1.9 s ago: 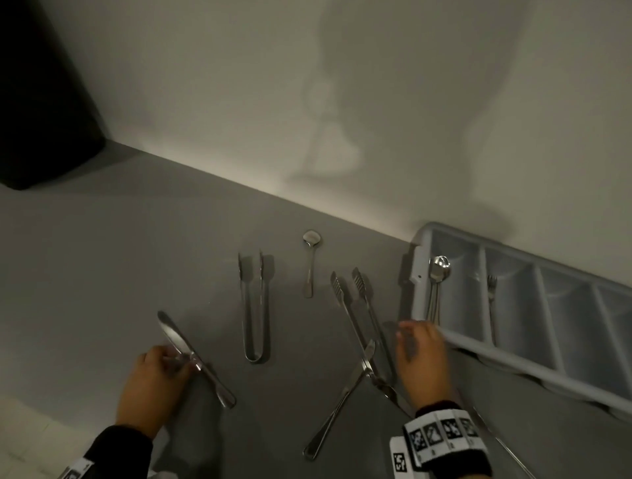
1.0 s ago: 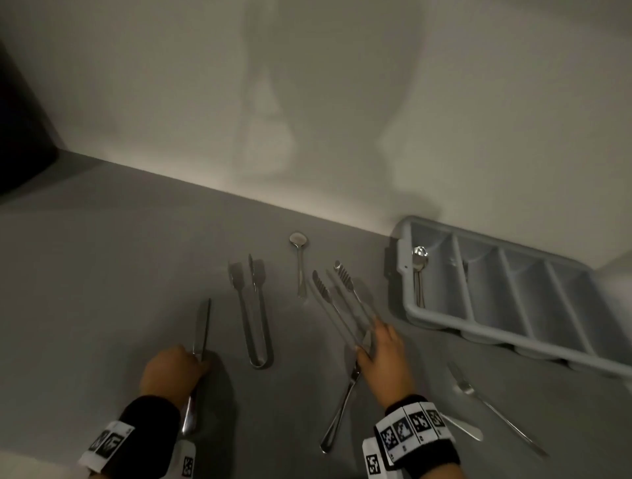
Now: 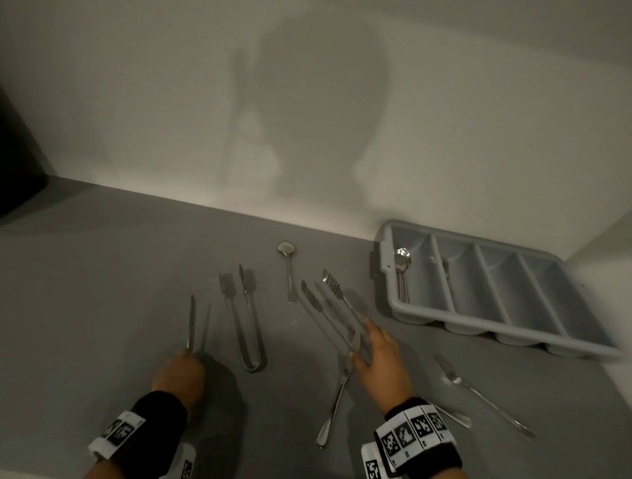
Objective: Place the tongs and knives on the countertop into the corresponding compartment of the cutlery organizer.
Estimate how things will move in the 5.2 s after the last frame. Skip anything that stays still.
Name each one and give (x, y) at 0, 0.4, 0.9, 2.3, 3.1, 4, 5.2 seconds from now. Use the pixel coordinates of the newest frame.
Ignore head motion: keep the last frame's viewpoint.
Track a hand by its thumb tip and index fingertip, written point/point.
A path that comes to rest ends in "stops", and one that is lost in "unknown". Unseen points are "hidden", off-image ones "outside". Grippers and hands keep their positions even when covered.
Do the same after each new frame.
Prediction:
table knife: (191, 341) (320, 302) (436, 301) (552, 299) (565, 304) stops
slotted metal tongs: (341, 314) (470, 301) (510, 283) (502, 291) stops
table knife: (339, 393) (339, 393) (339, 393) (339, 393) (339, 393) (349, 386) (427, 290)
metal fork: (485, 398) (485, 398) (485, 398) hidden (468, 388) (479, 382) (447, 285)
left hand: (192, 363)/(189, 360) (320, 317)/(321, 322) (437, 325)/(443, 301) (571, 334)/(561, 333) (405, 379)/(432, 379) (357, 398)/(352, 398) (416, 314)/(434, 302)
right hand: (351, 349)/(366, 316) (473, 335)/(488, 310) (516, 304)/(516, 290) outside (479, 395)/(472, 387) (485, 384)/(481, 387) (458, 300)/(454, 302)

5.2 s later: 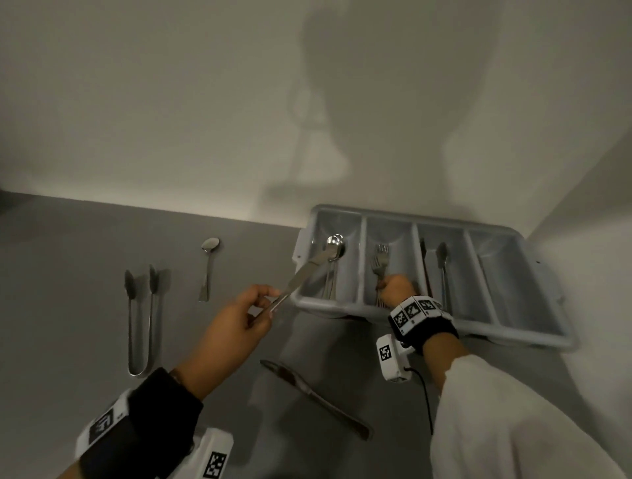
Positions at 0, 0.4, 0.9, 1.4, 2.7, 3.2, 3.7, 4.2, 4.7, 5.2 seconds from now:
table knife: (294, 283) (417, 253) (514, 283) (515, 291) hidden hidden hidden hidden hidden hidden
table knife: (316, 398) (316, 398) hidden hidden (300, 344) (379, 326) (514, 281) (483, 277) (508, 290) (508, 290)
metal tongs: (141, 322) (141, 322) hidden hidden (135, 314) (157, 281) (303, 262) (413, 260) (451, 264) (457, 273)
left hand: (273, 311)/(285, 297) (395, 273)/(420, 252) (525, 305)/(539, 295) (536, 323)/(537, 324) (160, 331)/(125, 316) (174, 304)/(166, 291) (302, 301)/(289, 263) (400, 301)/(404, 253) (464, 287)/(455, 262) (468, 294)/(477, 291)
right hand: (382, 289)/(382, 291) (458, 316)/(448, 305) outside outside/(554, 476) (310, 367)/(304, 368) (388, 371)/(376, 345) (517, 301)/(516, 274) (488, 297)/(483, 293) (520, 320)/(513, 311) (503, 383)/(491, 375)

